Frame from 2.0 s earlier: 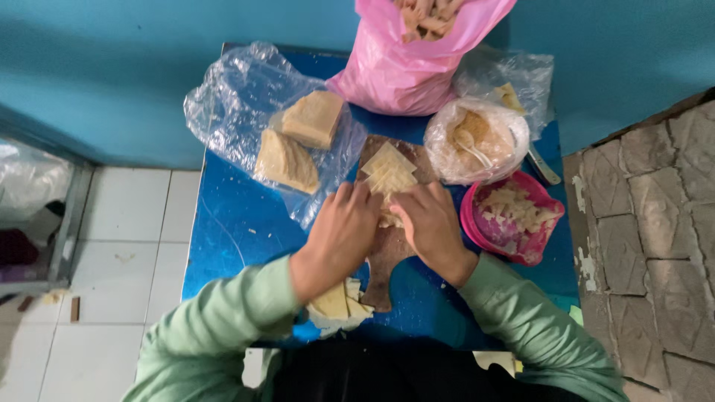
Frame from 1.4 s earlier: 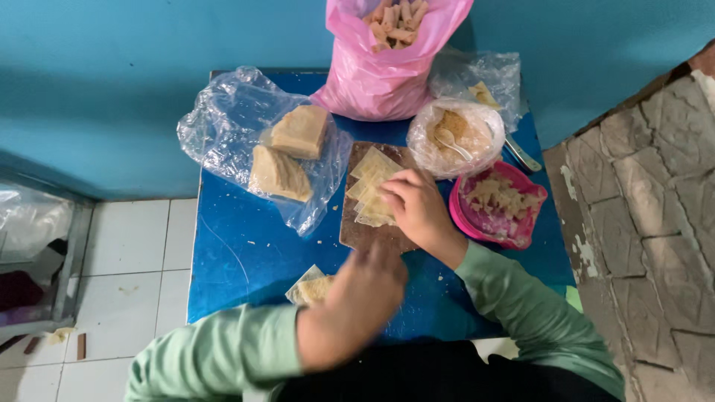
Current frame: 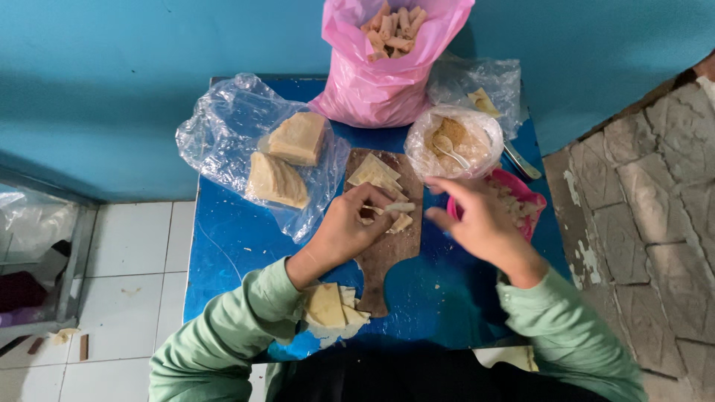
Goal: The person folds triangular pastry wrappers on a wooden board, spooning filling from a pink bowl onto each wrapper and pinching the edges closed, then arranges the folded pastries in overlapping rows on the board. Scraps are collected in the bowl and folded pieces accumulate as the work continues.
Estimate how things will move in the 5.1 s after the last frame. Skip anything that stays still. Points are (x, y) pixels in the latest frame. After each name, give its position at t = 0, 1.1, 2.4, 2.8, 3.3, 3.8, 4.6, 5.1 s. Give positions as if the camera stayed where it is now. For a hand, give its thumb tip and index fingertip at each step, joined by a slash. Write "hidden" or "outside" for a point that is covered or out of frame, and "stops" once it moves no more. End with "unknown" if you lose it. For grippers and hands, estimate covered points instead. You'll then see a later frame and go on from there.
small white plastic spoon: (449, 150) (449, 150) (451, 149) (454, 135) (460, 135) (437, 191) (396, 233) (450, 168)
triangular pastry wrapper: (399, 208) (411, 219) hidden hidden hidden hidden hidden hidden
left hand: (392, 216)/(388, 204) (403, 221)/(415, 221) (393, 19)/outside (401, 180)/(401, 172) (390, 268)/(366, 193) (381, 288)/(352, 210) (342, 252)/(333, 246) (349, 249)/(342, 244)
right hand: (432, 218)/(433, 181) (431, 238)/(418, 210) (467, 165)/(468, 150) (467, 132)/(470, 125) (476, 134)/(475, 133) (467, 210)/(460, 208) (418, 245)/(412, 238) (469, 185)/(467, 179)

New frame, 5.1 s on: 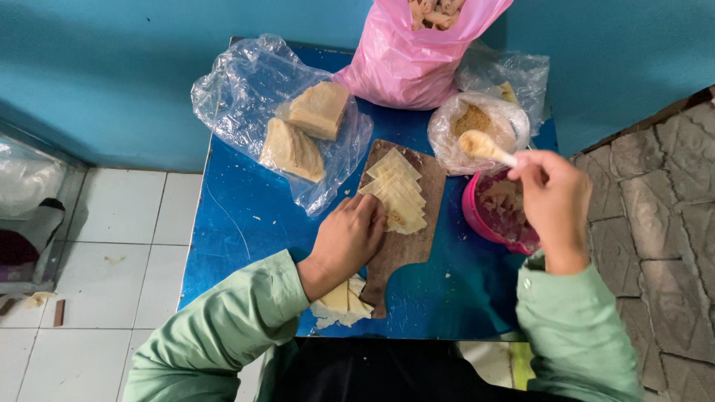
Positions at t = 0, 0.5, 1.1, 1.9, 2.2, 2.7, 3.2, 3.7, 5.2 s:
small white plastic spoon: (487, 148) (466, 135) stops
triangular pastry wrapper: (403, 216) (406, 213) (403, 212) (402, 212) (402, 210) (400, 210) (396, 208) (400, 203) (398, 170)
left hand: (381, 218)/(374, 212) (392, 199)/(396, 188) (396, 202)/(399, 188) (397, 216)/(398, 197) (393, 205)/(390, 199) (386, 202)/(390, 193) (381, 199)/(387, 192) (381, 199)/(389, 187) (383, 190)/(389, 159)
right hand: (523, 160)/(519, 154) (422, 209)/(435, 205) (412, 208)/(417, 190) (413, 200)/(411, 196) (406, 204)/(410, 198) (409, 200)/(405, 194) (403, 199)/(402, 194) (406, 192)/(401, 185) (421, 172)/(411, 153)

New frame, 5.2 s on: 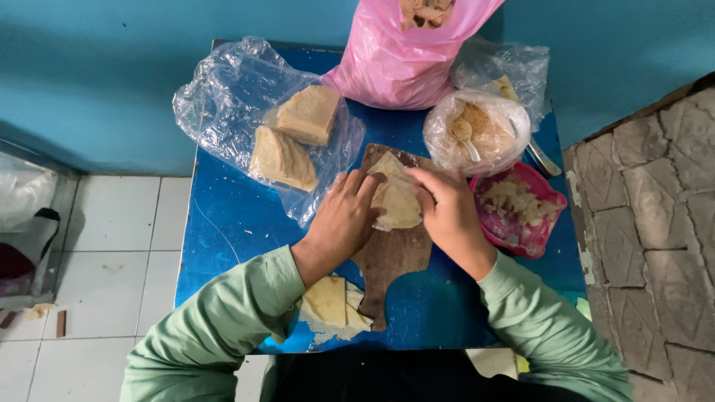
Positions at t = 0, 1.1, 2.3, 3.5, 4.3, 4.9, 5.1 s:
small white plastic spoon: (466, 137) (466, 137) (466, 137) (468, 124) (467, 171) (413, 213) (414, 212)
pink plastic bowl: (517, 210) (521, 224) (510, 230) stops
left hand: (378, 211)/(383, 178) (464, 30)/(457, 30) (362, 221)/(356, 206) (364, 220)/(364, 209) (369, 220)/(368, 206) stops
right hand: (420, 190)/(407, 170) (526, 232)/(526, 234) (419, 218)/(385, 200) (474, 134)/(479, 122) (506, 193)/(496, 185) (456, 227)/(446, 213) (459, 226)/(447, 213)

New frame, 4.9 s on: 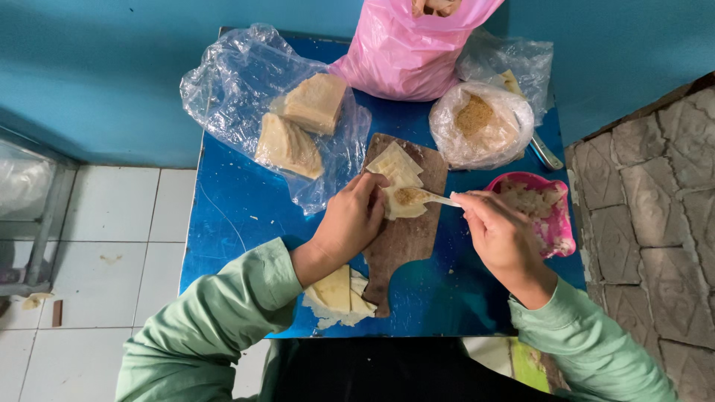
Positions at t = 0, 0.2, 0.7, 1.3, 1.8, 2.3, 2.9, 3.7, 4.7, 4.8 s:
small white plastic spoon: (422, 197) (423, 195) (423, 197) (482, 127) (476, 121) stops
triangular pastry wrapper: (403, 202) (403, 202) (405, 203) (407, 202) (405, 195) (406, 190) (405, 192) (399, 189) (399, 179) (399, 178)
left hand: (382, 196)/(383, 183) (382, 194)/(383, 183) (385, 195)/(384, 185) (391, 199)/(391, 190) (394, 194)/(400, 179) (391, 198)/(400, 182) (397, 199)/(396, 187) (386, 194)/(390, 182) (384, 187)/(394, 174) (384, 186)/(394, 174)
right hand: (468, 206)/(458, 191) (471, 206)/(460, 192) (473, 205)/(463, 193) (512, 145)/(505, 125) (416, 201)/(422, 194) (420, 189)/(418, 173) (411, 193)/(410, 188) (406, 189)/(401, 182) (412, 180)/(403, 175) (410, 177)/(404, 172)

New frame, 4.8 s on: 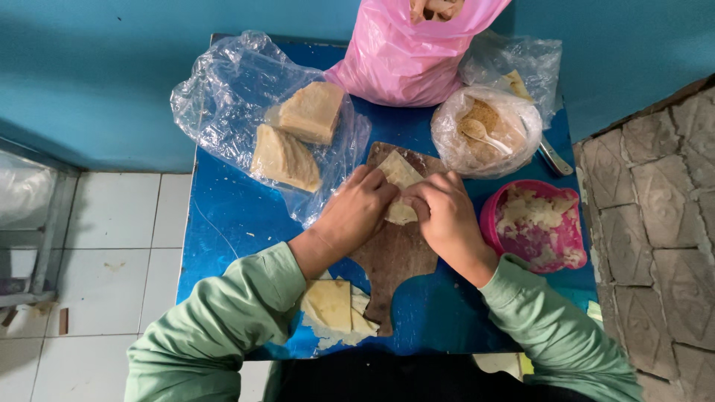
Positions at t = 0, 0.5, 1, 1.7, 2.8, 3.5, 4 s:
small white plastic spoon: (483, 135) (483, 135) (483, 135) (494, 136) (460, 174) (428, 202) (485, 138)
triangular pastry wrapper: (401, 199) (400, 193) (404, 177) hidden hidden hidden hidden
left hand: (384, 208)/(395, 196) (386, 203)/(394, 191) (385, 212)/(391, 178) (458, 111)/(466, 86) (376, 219)/(369, 212) (376, 222)/(375, 217) (390, 222)/(389, 209)
right hand: (413, 199)/(406, 194) (414, 202)/(402, 191) (427, 185)/(414, 167) (497, 152)/(520, 134) (505, 190)/(495, 181) (466, 240)/(456, 226) (429, 219)/(432, 204)

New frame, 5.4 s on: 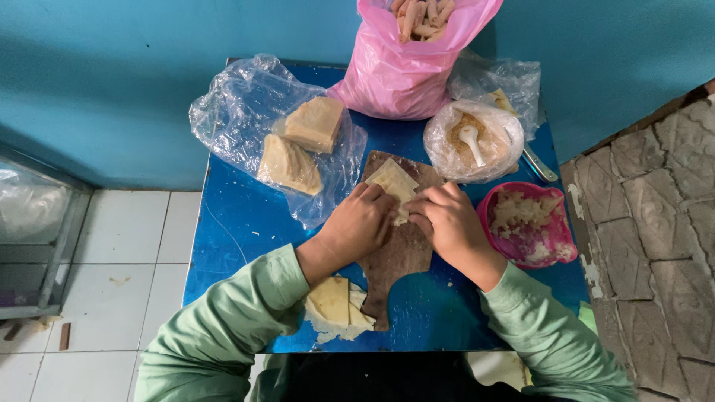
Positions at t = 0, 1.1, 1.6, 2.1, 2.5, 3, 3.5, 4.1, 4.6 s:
triangular pastry wrapper: (402, 210) (398, 206) (400, 202) (399, 194) (397, 191) (390, 173) (400, 161) hidden hidden
left hand: (390, 221)/(394, 205) (386, 211)/(392, 197) (384, 194)/(388, 191) (380, 194)/(387, 184) (380, 196)/(385, 183) (373, 184)/(377, 161) (372, 184)/(368, 166) stops
right hand: (412, 217)/(407, 206) (408, 208)/(405, 202) (406, 195)/(409, 190) (407, 186)/(403, 184) (408, 188)/(399, 180) (407, 182)/(395, 168) (411, 152)/(401, 141) (467, 47)/(467, 46) (471, 151)/(480, 138)

